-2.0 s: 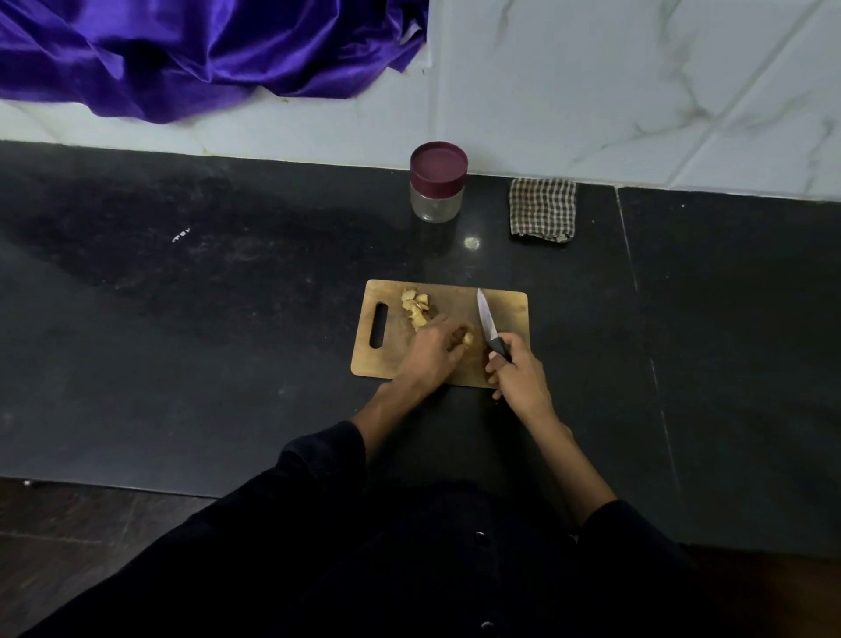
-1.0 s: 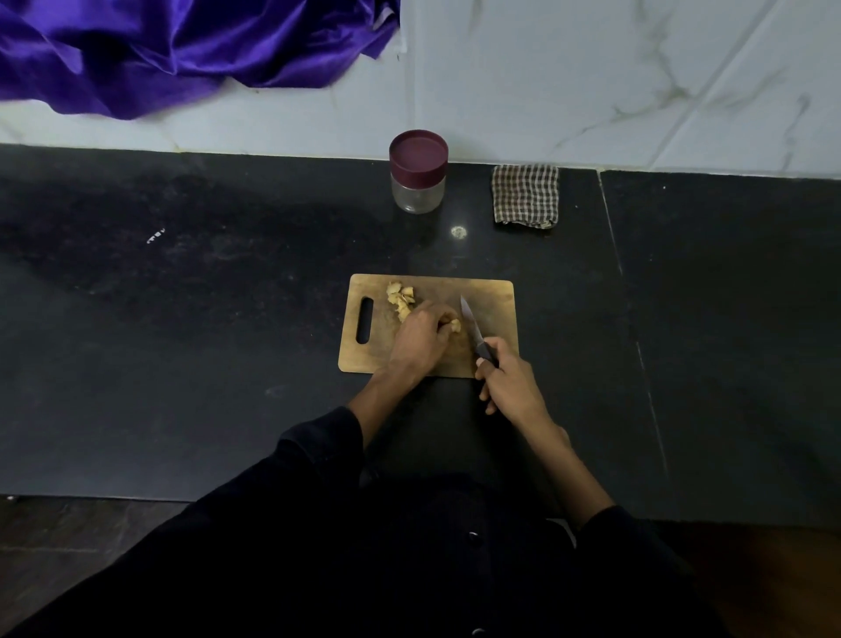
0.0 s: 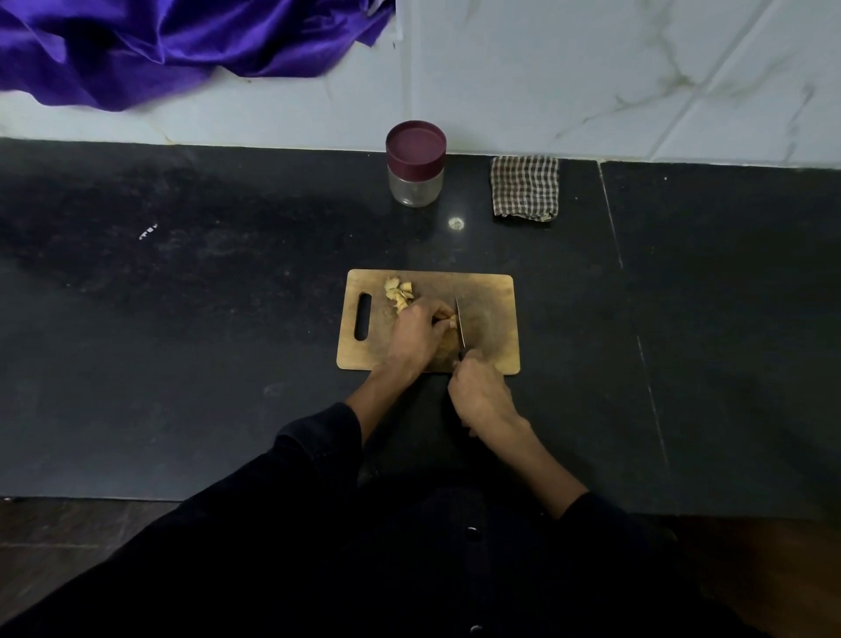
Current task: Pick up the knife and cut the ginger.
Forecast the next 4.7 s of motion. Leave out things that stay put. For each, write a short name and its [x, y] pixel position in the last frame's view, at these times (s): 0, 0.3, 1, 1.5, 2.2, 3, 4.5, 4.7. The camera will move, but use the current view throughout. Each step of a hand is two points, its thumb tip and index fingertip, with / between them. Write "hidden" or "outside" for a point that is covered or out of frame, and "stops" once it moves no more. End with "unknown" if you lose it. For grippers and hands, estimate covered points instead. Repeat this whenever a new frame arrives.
small black-handled knife: [461, 342] [462, 341] [482, 346] [484, 336] [490, 334] [488, 341] [465, 337] [465, 337]
left hand: [449, 322]/[452, 312] [449, 322]/[453, 315] [448, 321]/[452, 315] [449, 322]/[453, 312] [452, 321]/[454, 308] [463, 323]/[484, 302] [445, 320]/[452, 313] [445, 320]/[451, 314]
right hand: [454, 363]/[461, 366] [456, 361]/[462, 366] [476, 362]/[481, 369] [478, 353]/[483, 362] [485, 348]/[492, 354] [486, 351]/[493, 356] [459, 352]/[462, 362] [458, 349]/[462, 360]

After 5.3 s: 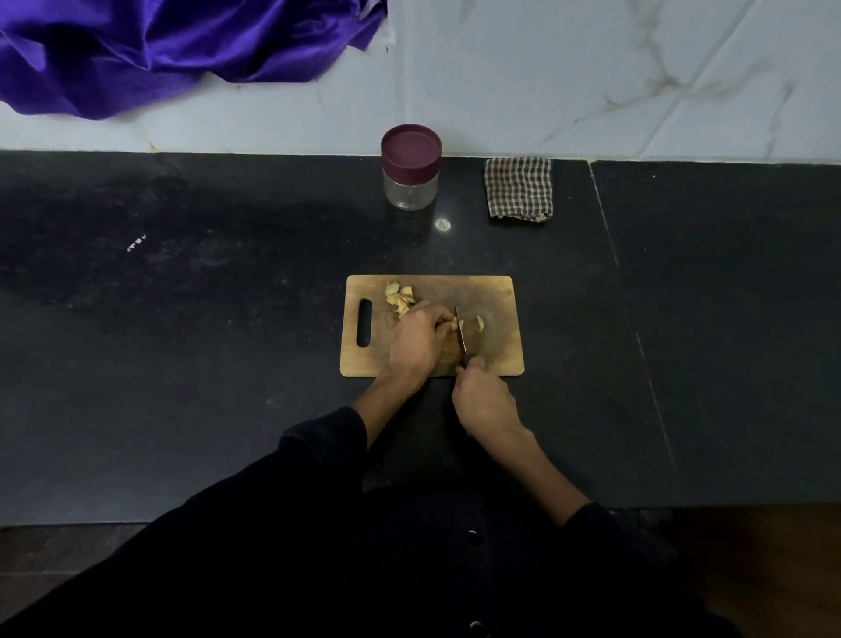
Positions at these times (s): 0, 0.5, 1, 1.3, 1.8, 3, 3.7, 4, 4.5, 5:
small black-handled knife: [463, 349] [478, 342] [479, 340] [468, 339] [466, 340] [474, 351] [475, 343] [467, 345] [474, 367] [471, 358]
right hand: [459, 366]/[465, 373] [476, 354]/[478, 359] [475, 356]/[481, 366] [461, 354]/[468, 366] [459, 355]/[466, 365] [468, 365]/[473, 379] [468, 359]/[473, 371] [462, 362]/[468, 370] [471, 385]/[478, 390] [466, 374]/[474, 380]

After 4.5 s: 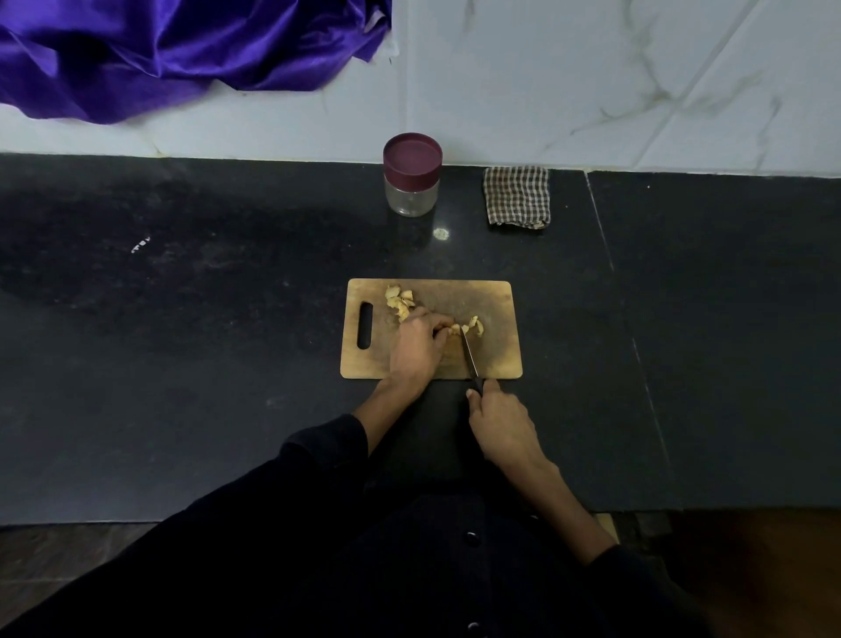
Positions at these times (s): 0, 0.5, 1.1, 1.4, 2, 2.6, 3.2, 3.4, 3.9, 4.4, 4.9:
small black-handled knife: [473, 370] [470, 361] [462, 352] [470, 370] [463, 362] [478, 360] [468, 344] [469, 343] [469, 342] [474, 346] [475, 347]
left hand: [446, 328]/[452, 318] [446, 328]/[451, 318] [446, 329]/[452, 324] [448, 330]/[452, 324] [430, 334]/[441, 329] [436, 339]/[446, 334] [412, 318]/[408, 298] [411, 319]/[410, 301] [406, 320]/[405, 298] [443, 318]/[445, 313] [438, 331]/[444, 318]
right hand: [470, 387]/[477, 393] [465, 376]/[472, 383] [461, 374]/[468, 380] [466, 386]/[473, 390] [459, 379]/[466, 389] [475, 375]/[480, 383] [463, 359]/[470, 371] [464, 359]/[470, 370] [463, 360]/[469, 370] [469, 363]/[473, 376] [471, 367]/[475, 380]

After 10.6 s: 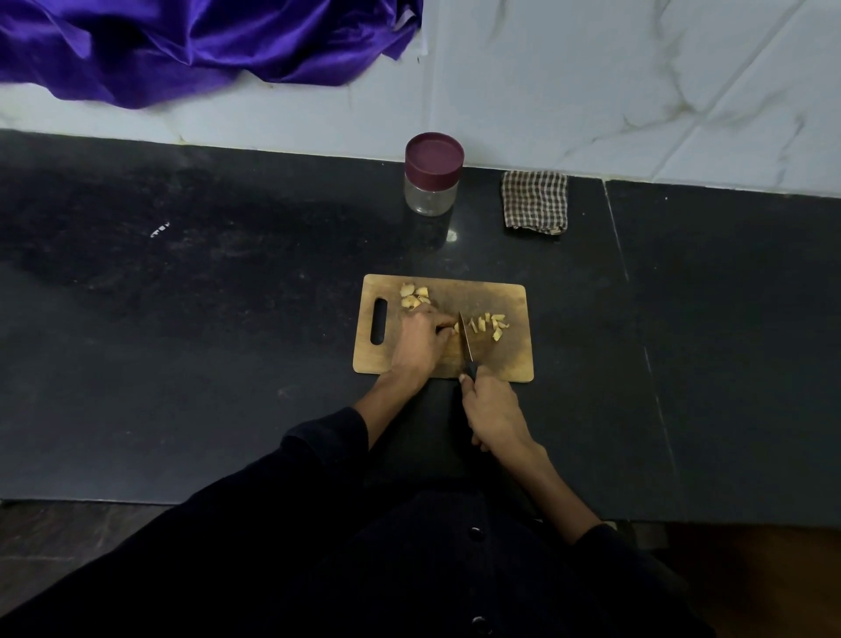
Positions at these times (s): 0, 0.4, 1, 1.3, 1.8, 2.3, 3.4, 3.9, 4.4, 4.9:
small black-handled knife: [468, 357] [466, 357] [471, 361] [474, 359] [483, 357] [470, 359] [475, 336] [475, 337] [477, 337] [481, 342]
piece of ginger: hidden hidden hidden hidden hidden hidden hidden hidden [411, 313] [460, 325]
left hand: [446, 327]/[453, 316] [446, 329]/[452, 320] [448, 329]/[453, 318] [454, 327]/[457, 316] [460, 324]/[462, 323] [441, 323]/[449, 316] [423, 313]/[415, 296] [417, 314]/[415, 301] [408, 310]/[411, 299] [455, 320]/[460, 311]
right hand: [460, 373]/[466, 384] [459, 375]/[466, 384] [465, 378]/[472, 391] [465, 376]/[471, 386] [475, 374]/[481, 384] [464, 377]/[470, 388] [469, 352]/[473, 362] [469, 352]/[476, 360] [469, 353]/[475, 361] [475, 358]/[478, 369]

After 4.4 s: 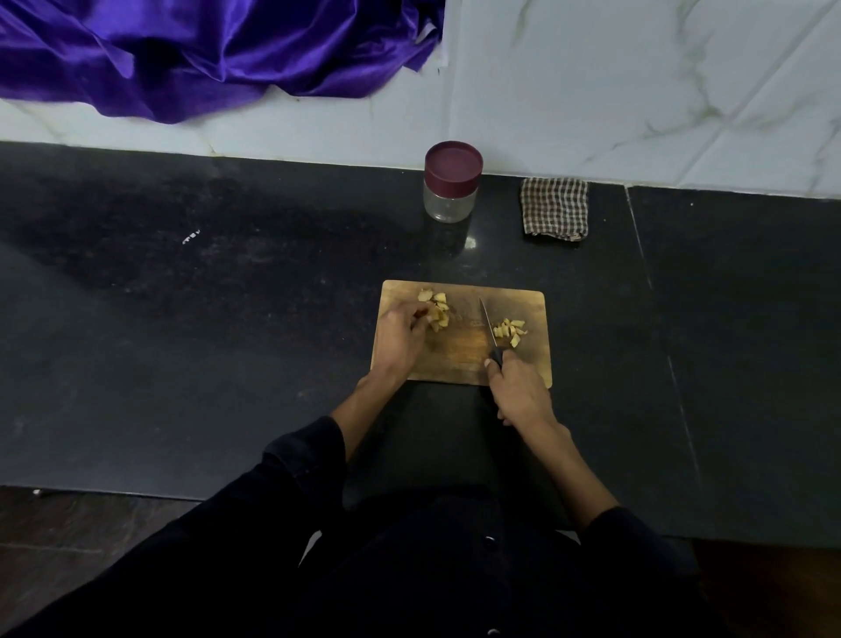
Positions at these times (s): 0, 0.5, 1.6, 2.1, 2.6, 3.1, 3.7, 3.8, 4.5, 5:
small black-handled knife: [494, 343] [498, 348] [487, 354] [486, 368] [493, 359] [484, 357] [492, 367] [496, 365] [489, 369] [501, 366]
piece of ginger: [428, 318] [478, 331] stops
left hand: [425, 315]/[428, 305] [472, 326]/[477, 317] [465, 333]/[471, 320] [467, 332]/[471, 319] [466, 335]/[469, 316] [464, 334]/[472, 318] [469, 334]/[473, 323] stops
right hand: [487, 359]/[492, 367] [492, 364]/[495, 376] [480, 371]/[485, 382] [481, 386]/[487, 392] [486, 375]/[490, 389] [478, 375]/[483, 386] [484, 382]/[489, 395] [489, 379]/[494, 393] [483, 383]/[488, 394] [491, 379]/[496, 393]

